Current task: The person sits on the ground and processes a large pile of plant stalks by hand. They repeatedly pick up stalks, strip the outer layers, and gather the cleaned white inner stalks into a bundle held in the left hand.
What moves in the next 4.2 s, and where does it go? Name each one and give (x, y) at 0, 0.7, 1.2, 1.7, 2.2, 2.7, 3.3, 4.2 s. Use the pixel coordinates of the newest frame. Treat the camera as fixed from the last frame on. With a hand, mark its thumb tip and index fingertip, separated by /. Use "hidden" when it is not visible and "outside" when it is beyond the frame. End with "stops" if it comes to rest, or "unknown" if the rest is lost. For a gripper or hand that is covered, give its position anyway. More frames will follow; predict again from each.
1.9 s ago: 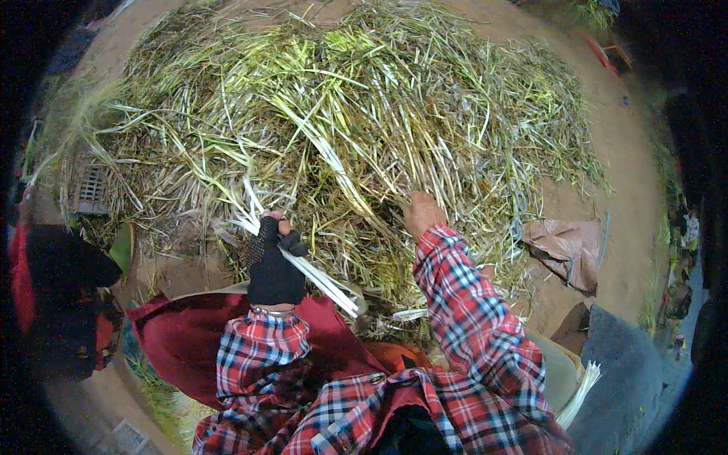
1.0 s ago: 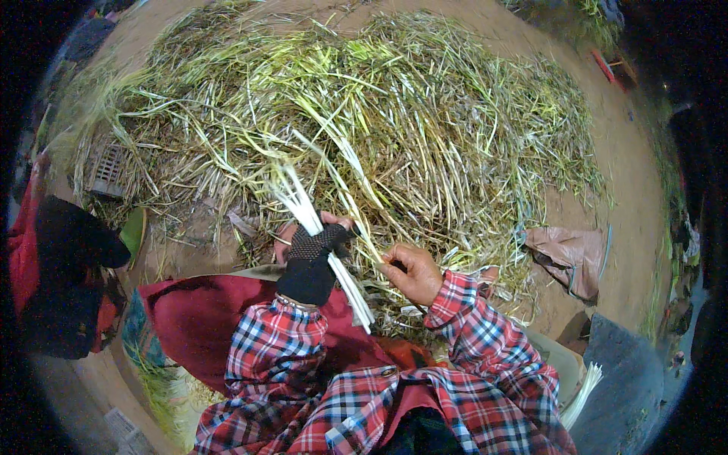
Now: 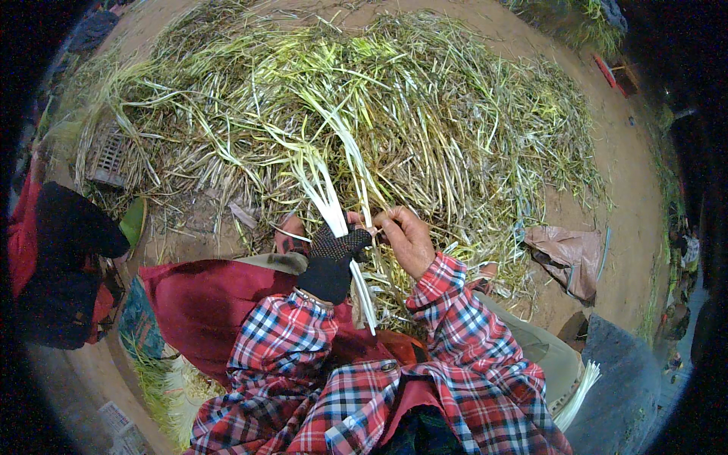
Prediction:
bundle of peeled white stalks: (342, 241) (346, 239) (327, 228) (350, 238) (341, 239) (364, 234) (364, 235) (358, 234)
thin pale green stalk: (364, 207) (352, 204) (339, 200) (383, 190) (433, 199) (439, 194) (430, 201) (430, 200)
left hand: (370, 232)/(361, 222) (346, 212)/(338, 203) (299, 192)/(292, 185) (375, 222)/(374, 219) (353, 214)/(350, 207) (390, 244)/(380, 234) (387, 246)/(383, 236) (378, 247)/(377, 238)
right hand: (380, 219)/(381, 223) (410, 225)/(412, 220) (499, 235)/(499, 232) (400, 221)/(395, 218) (437, 203)/(424, 204) (431, 205)/(420, 205) (439, 211)/(435, 218) (475, 199)/(468, 195)

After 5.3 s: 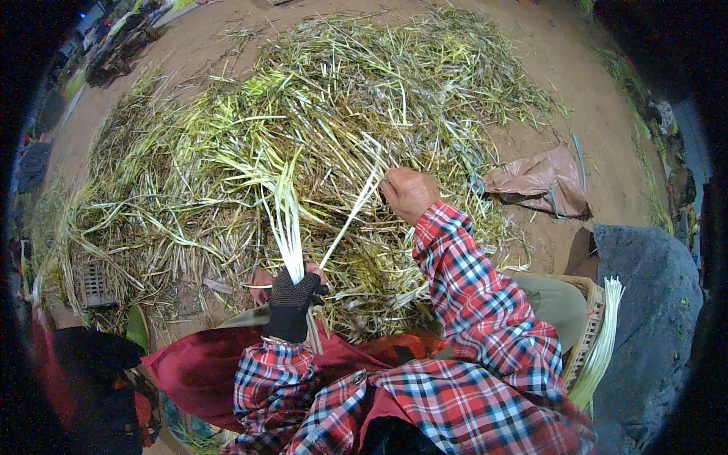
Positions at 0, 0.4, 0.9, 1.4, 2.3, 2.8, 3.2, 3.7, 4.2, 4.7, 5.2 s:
bundle of peeled white stalks: (296, 268) (286, 279) (257, 282) (226, 287) (228, 290) (230, 284) (240, 281) (271, 276) (269, 282) (256, 282) (237, 289)
thin pale green stalk: (355, 212) (292, 230) (278, 271) (251, 265) (241, 280) hidden hidden hidden hidden hidden hidden
thick pale green stalk: (273, 191) (273, 191) (273, 191) (273, 191) (273, 191) (275, 192) (281, 174) (255, 248) (250, 254) (267, 252) (235, 262)
left hand: (318, 274)/(318, 268) (296, 262)/(302, 262) (252, 255)/(256, 251) (211, 266)/(219, 260) (200, 270)/(205, 268) (211, 264)/(216, 259) (227, 255)/(235, 254) (282, 258)/(274, 255) (275, 255)/(269, 256) (254, 253)/(247, 252) (223, 262)/(225, 260)
right hand: (386, 184)/(391, 184) (406, 176)/(403, 167) (341, 296)/(340, 299) (471, 199)/(469, 193) (366, 267)/(365, 274) (324, 223)/(331, 221) (321, 209)/(326, 220) (319, 279)/(324, 278) (333, 232)/(338, 231) (430, 191)/(434, 191) (314, 268)/(304, 258)

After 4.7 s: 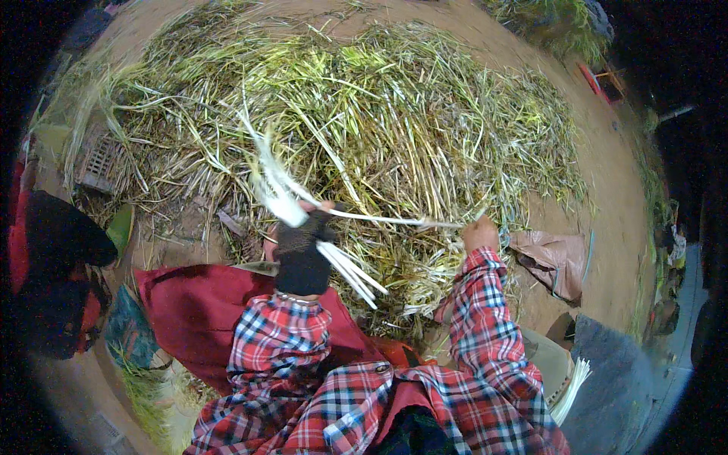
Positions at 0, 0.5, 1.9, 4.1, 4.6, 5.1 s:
bundle of peeled white stalks: (313, 237) (283, 235) (247, 236) (278, 236) (280, 236) (268, 227)
thick pale green stalk: (336, 213) (304, 207) (273, 228) (301, 234) (310, 232) hidden
long stalk with brownish sheath: (339, 167) (339, 167) (339, 167) (339, 167) (339, 167) (347, 187)
left hand: (327, 208)/(316, 204) (282, 202)/(283, 200) (232, 200)/(244, 196) (255, 201)/(261, 186) stops
right hand: (474, 224)/(476, 226) (364, 247)/(355, 234) (400, 307)/(405, 304) (417, 254)/(415, 239) (347, 277)/(339, 283) (391, 247)/(392, 246)

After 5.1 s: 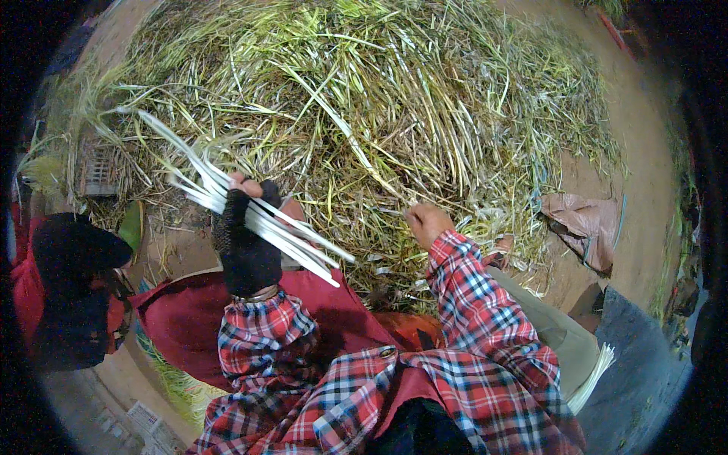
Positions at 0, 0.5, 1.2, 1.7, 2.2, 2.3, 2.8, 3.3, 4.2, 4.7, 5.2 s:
bundle of peeled white stalks: (256, 221) (283, 228) (329, 231) (327, 229) (346, 230) (343, 230) (334, 229) (299, 233) (286, 259) (295, 253) (272, 244)
long stalk with brownish sheath: (357, 151) (388, 128) (335, 195) (347, 190) (412, 182) (428, 192) (417, 153) (337, 231) (323, 240) (336, 230) (316, 221)
left hand: (239, 193)/(245, 175) (257, 185)/(275, 175) (355, 214)/(342, 212) (345, 214)/(336, 199) (361, 218)/(356, 205) (357, 219)/(352, 205) (360, 212)/(353, 199) (302, 209)/(303, 195) (290, 234)/(295, 214) (300, 226)/(306, 197) (248, 209)/(262, 200)
right hand: (410, 216)/(411, 215) (422, 182)/(422, 180) (378, 249)/(380, 243) (401, 228)/(403, 226) (402, 189)/(399, 192) (452, 179)/(446, 179) (415, 202)/(413, 198) (404, 269)/(404, 261) (409, 259)/(400, 221) (399, 296)/(388, 290) (523, 253)/(523, 242)

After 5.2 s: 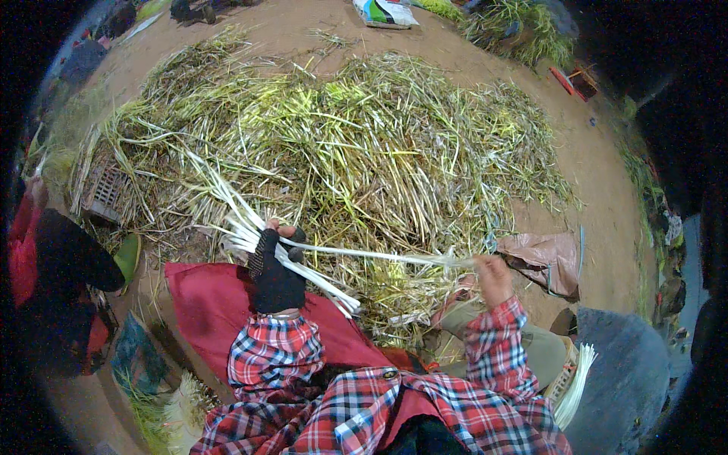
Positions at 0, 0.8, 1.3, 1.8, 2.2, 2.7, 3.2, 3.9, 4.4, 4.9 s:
bundle of peeled white stalks: (282, 257) (287, 255) (283, 257) (314, 259) (320, 261) (319, 261) (286, 248) (326, 256) (334, 259) (332, 260)
slender yellow-green stalk: hidden (345, 202) (346, 224) (336, 239) (342, 244) (344, 245) (319, 240) (363, 232) (364, 240) (363, 245)
left hand: (268, 227)/(277, 224) (272, 228)/(282, 228) (273, 228)/(283, 228) (333, 245)/(325, 241) (339, 249)/(329, 242) (338, 244)/(324, 239) (297, 226)/(288, 225) (348, 241)/(338, 236) (353, 252)/(346, 244) (351, 249)/(344, 247)
right hand: (477, 269)/(475, 261) (366, 223)/(367, 218) (372, 248)/(372, 242) (363, 269)/(361, 257) (354, 263)/(355, 257) (355, 267)/(358, 265) (410, 317)/(413, 316) (365, 250)/(361, 252) (362, 262)/(364, 266) (367, 252)/(367, 257)

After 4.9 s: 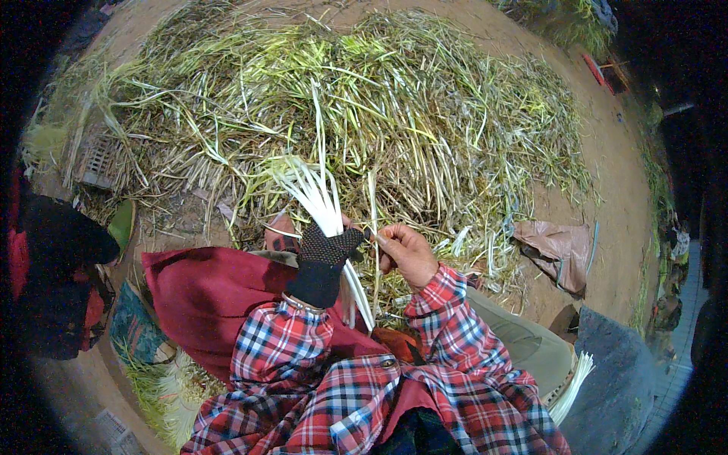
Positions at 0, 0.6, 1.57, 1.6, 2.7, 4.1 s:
bundle of peeled white stalks: (337, 241) (340, 242) (340, 245) (341, 245) (336, 243) (324, 232)
slender yellow-green stalk: (374, 225) (403, 236) (377, 225) (375, 225) (367, 247) (361, 238)
left hand: (359, 230)/(352, 226) (361, 233)/(351, 219) (366, 235)/(355, 227) (368, 237)/(358, 229) (361, 232)/(350, 223) (340, 209)/(327, 202)
right hand: (378, 235)/(377, 239) (413, 210)/(409, 212) (381, 242)/(386, 239) (379, 244)/(384, 241) (411, 227)/(404, 228) (382, 268)/(381, 266)

